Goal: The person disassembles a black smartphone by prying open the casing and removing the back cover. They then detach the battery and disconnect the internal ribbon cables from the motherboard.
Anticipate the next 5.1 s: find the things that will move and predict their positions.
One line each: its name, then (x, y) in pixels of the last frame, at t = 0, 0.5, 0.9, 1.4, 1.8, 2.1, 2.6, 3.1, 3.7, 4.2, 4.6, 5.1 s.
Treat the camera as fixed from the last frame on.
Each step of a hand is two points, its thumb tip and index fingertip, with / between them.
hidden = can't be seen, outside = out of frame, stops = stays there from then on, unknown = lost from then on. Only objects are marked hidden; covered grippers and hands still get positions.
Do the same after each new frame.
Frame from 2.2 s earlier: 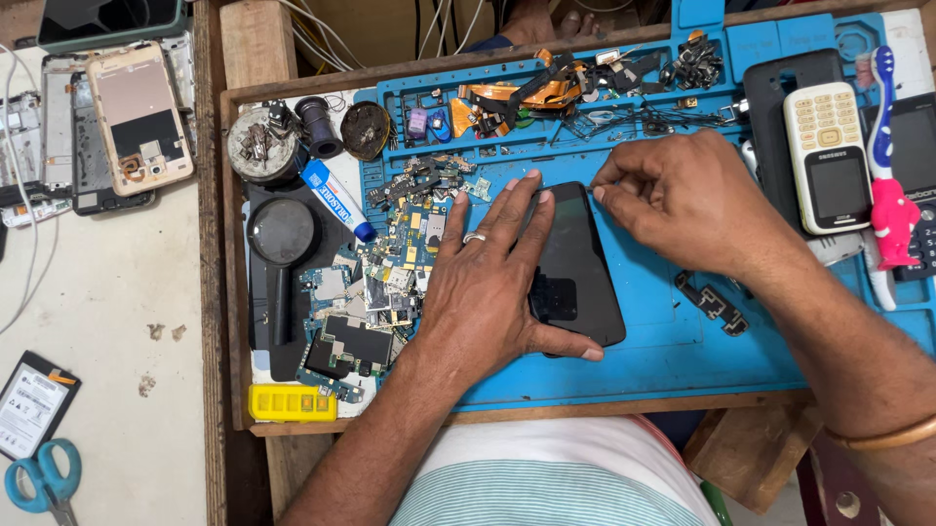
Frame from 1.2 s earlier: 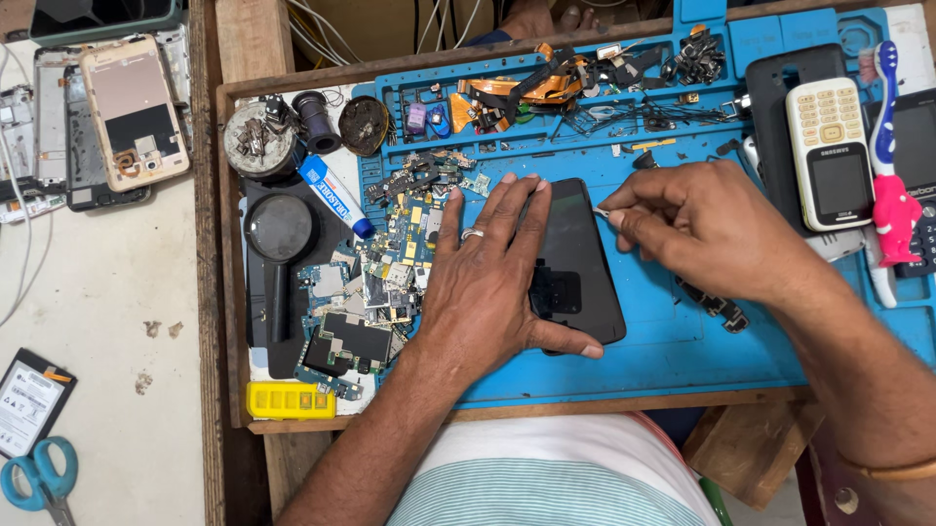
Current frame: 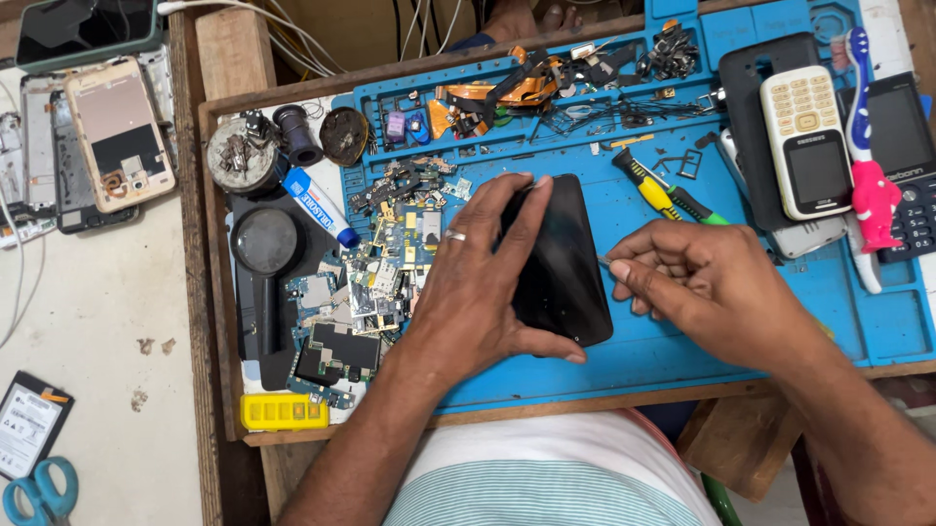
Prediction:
black LG smartphone: (557, 263) (542, 302) (553, 299) (535, 300) (545, 319) (544, 328) (540, 321) (534, 321) (533, 323) (537, 324) (536, 326) (538, 333)
small thin metal pry tool: (604, 262) (591, 304) (598, 291) (583, 303) (585, 297) (612, 266) (575, 252) (560, 248) (554, 244) (555, 243) (555, 242) (568, 254)
left hand: (583, 370)/(547, 181) (482, 217)/(504, 238) (518, 235)/(525, 233) (484, 218)/(489, 231) (535, 238)/(523, 254) (524, 230)/(516, 256) (527, 227)/(518, 245) (523, 227)/(517, 246) (524, 232)/(516, 247) (526, 236)/(518, 248) (528, 239)/(522, 251) (533, 243)/(527, 259)
right hand: (619, 269)/(610, 266) (604, 327)/(602, 307) (608, 308)/(611, 288) (586, 325)/(598, 316) (600, 299)/(612, 288) (629, 272)/(638, 250) (594, 263)/(614, 255) (578, 263)/(597, 253) (571, 259)/(586, 248) (578, 240)/(594, 231) (567, 247)/(586, 241) (587, 240)/(594, 233)

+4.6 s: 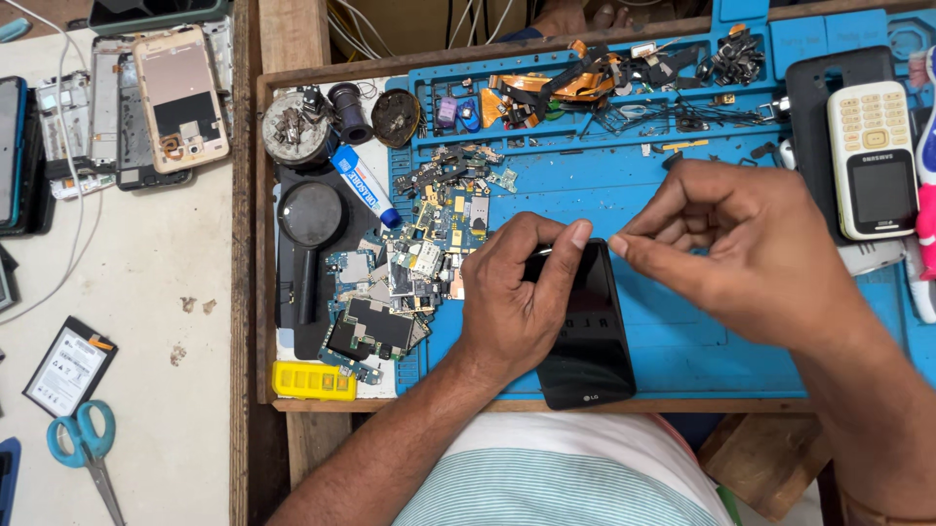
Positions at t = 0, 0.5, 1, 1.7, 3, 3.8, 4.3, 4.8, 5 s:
black LG smartphone: (581, 324) (582, 331) (578, 337) (579, 343) (570, 228) stops
small thin metal pry tool: (607, 241) (618, 255) (616, 258) (621, 285) (613, 236) (619, 255) (615, 257) (613, 276) (613, 273)
left hand: (582, 235)/(572, 247) (587, 240)/(577, 255) (602, 249)/(584, 254) (601, 251)/(593, 253) (589, 115)/(575, 91) (615, 125)/(588, 149) (602, 118)/(577, 141) (607, 129)/(578, 153) (599, 120)/(572, 145)
right hand: (619, 247)/(639, 243) (641, 243)/(648, 235) (623, 271)/(640, 265) (629, 310)/(635, 297) (629, 259)/(624, 243) (632, 275)/(629, 260) (624, 273)/(615, 267) (624, 291)/(621, 277) (631, 290)/(629, 280)

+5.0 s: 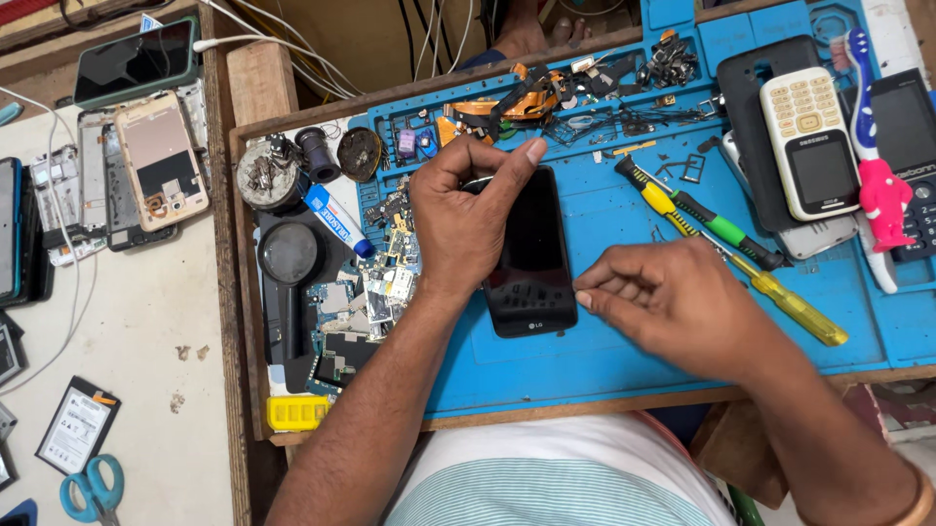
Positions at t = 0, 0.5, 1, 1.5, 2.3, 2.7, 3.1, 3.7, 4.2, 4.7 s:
black LG smartphone: (526, 251) (518, 248) (514, 239) (508, 228) (505, 248) (515, 256) (544, 222) (566, 258) (574, 276) (529, 256)
small thin metal pry tool: (575, 288) (571, 307) (576, 307) (560, 317) (564, 280) hidden hidden hidden (646, 241) (578, 282)
translucent yellow tester screwdriver: (788, 300) (788, 300) (788, 300) (788, 300) (788, 300) (788, 300) (788, 300) (788, 300) (788, 300) (781, 261)
left hand: (534, 149)/(515, 174) (519, 145)/(502, 174) (472, 129)/(466, 168) (435, 108)/(448, 155) (440, 122)/(456, 169) (466, 122)/(466, 179) (589, 249)/(472, 114) (598, 326)/(540, 156) (607, 338)/(532, 163) (549, 318)/(490, 170)
right hand: (593, 303)/(592, 294) (583, 319)/(578, 317) (586, 329)/(588, 308) (573, 334)/(574, 333) (571, 323)/(559, 296) (572, 321)/(563, 278) (601, 292)/(604, 241) (618, 265)/(620, 199) (626, 256)/(623, 207) (733, 263)/(762, 249)

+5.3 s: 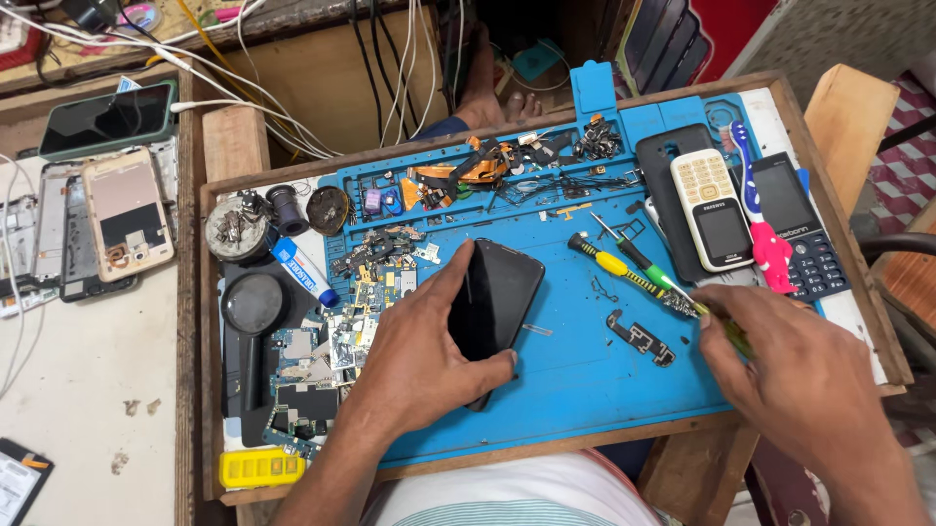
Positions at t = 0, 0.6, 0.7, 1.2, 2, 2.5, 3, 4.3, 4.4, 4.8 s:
translucent yellow tester screwdriver: (727, 327) (689, 276) (663, 284) (554, 321) (555, 324) (558, 327) (562, 329) (530, 322) (528, 321) (561, 316)
left hand: (505, 365)/(454, 241) (488, 375)/(437, 264) (491, 364)/(434, 242) (483, 362)/(453, 254) (485, 358)/(462, 274) (484, 362)/(466, 278) (488, 365)/(465, 282) (485, 365)/(467, 282) (488, 355)/(466, 272) (477, 358)/(469, 282)
right hand: (705, 322)/(707, 291) (686, 306)/(680, 259) (639, 328)/(621, 265) (570, 343)/(556, 319) (566, 342)/(557, 319) (576, 340)/(561, 323) (571, 346)/(570, 325) (574, 328)/(559, 319) (554, 331)/(545, 313) (554, 323)/(542, 294)

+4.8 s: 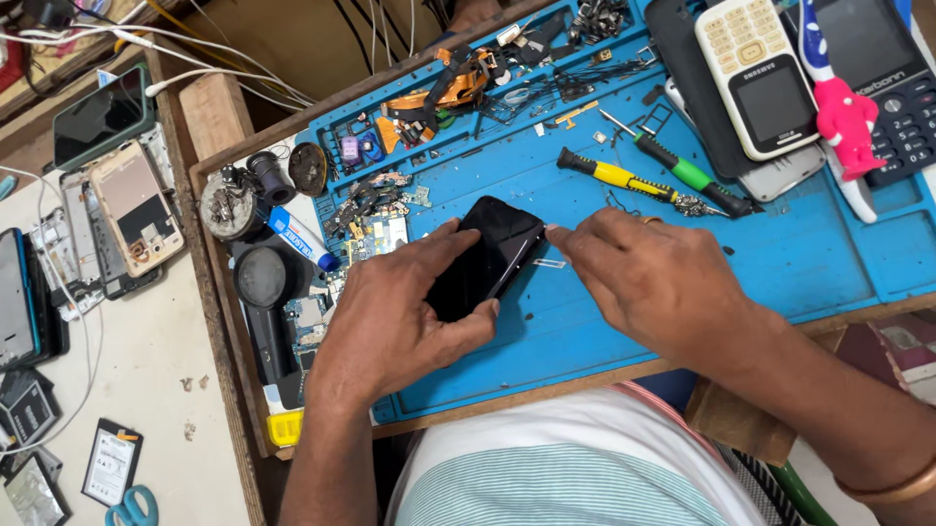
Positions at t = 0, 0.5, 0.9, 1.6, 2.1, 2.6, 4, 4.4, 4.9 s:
black LG smartphone: (481, 263) (445, 240) (490, 236) (462, 239) (412, 233) (363, 232) (353, 224) (350, 224) (337, 226)
black phone back frame: hidden hidden hidden (558, 258) (627, 191) (596, 230) (596, 230) (584, 230) (544, 251)
translucent yellow tester screwdriver: (584, 248) (635, 232) (502, 332) stops
small black plastic phone part: hidden hidden hidden hidden (642, 296) (642, 296) (642, 296) (642, 296) (658, 271)
left hand: (487, 316)/(469, 233) (453, 310)/(423, 204) (490, 320)/(450, 191) (434, 239)/(462, 195) (355, 212)/(418, 180) (295, 225)/(358, 188) (269, 227)/(345, 174) (262, 232)/(337, 173) (257, 234)/(334, 172)
right hand: (570, 263)/(552, 232) (597, 242)/(578, 198) (530, 287)/(527, 156) (556, 209)/(539, 140) (628, 137)/(619, 85) (563, 323)/(551, 309) (666, 290)/(666, 248) (639, 324)/(643, 252) (647, 295)/(656, 253)

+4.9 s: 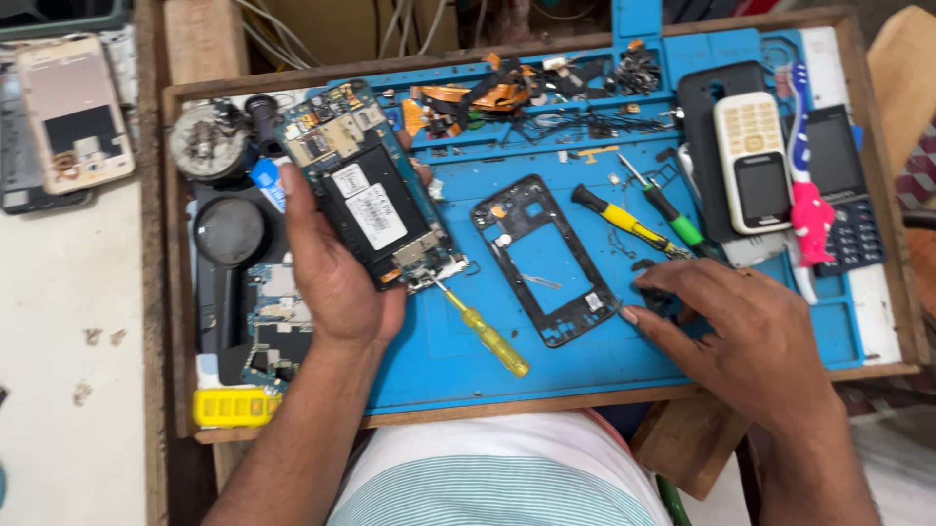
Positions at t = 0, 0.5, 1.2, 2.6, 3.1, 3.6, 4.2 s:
black LG smartphone: (363, 186) (343, 187) (221, 175) outside outside outside (307, 200)
black phone back frame: (544, 262) (558, 258) (597, 222) (607, 261) stops
small black plastic phone part: (658, 297) (603, 306) hidden (641, 296) stops
silver shielded circuit board: (443, 270) (443, 270) (443, 270) (402, 243) (387, 255) (292, 325) (292, 325)
left hand: (277, 171)/(372, 130) (247, 177)/(347, 123) (118, 203)/(225, 122) outside outside outside (197, 175)/(321, 113)
right hand: (632, 319)/(647, 284) (575, 355)/(597, 322) (501, 305)/(497, 280) (418, 256)/(410, 208) (395, 276)/(355, 202) (304, 281)/(267, 226) (441, 391)/(436, 333)

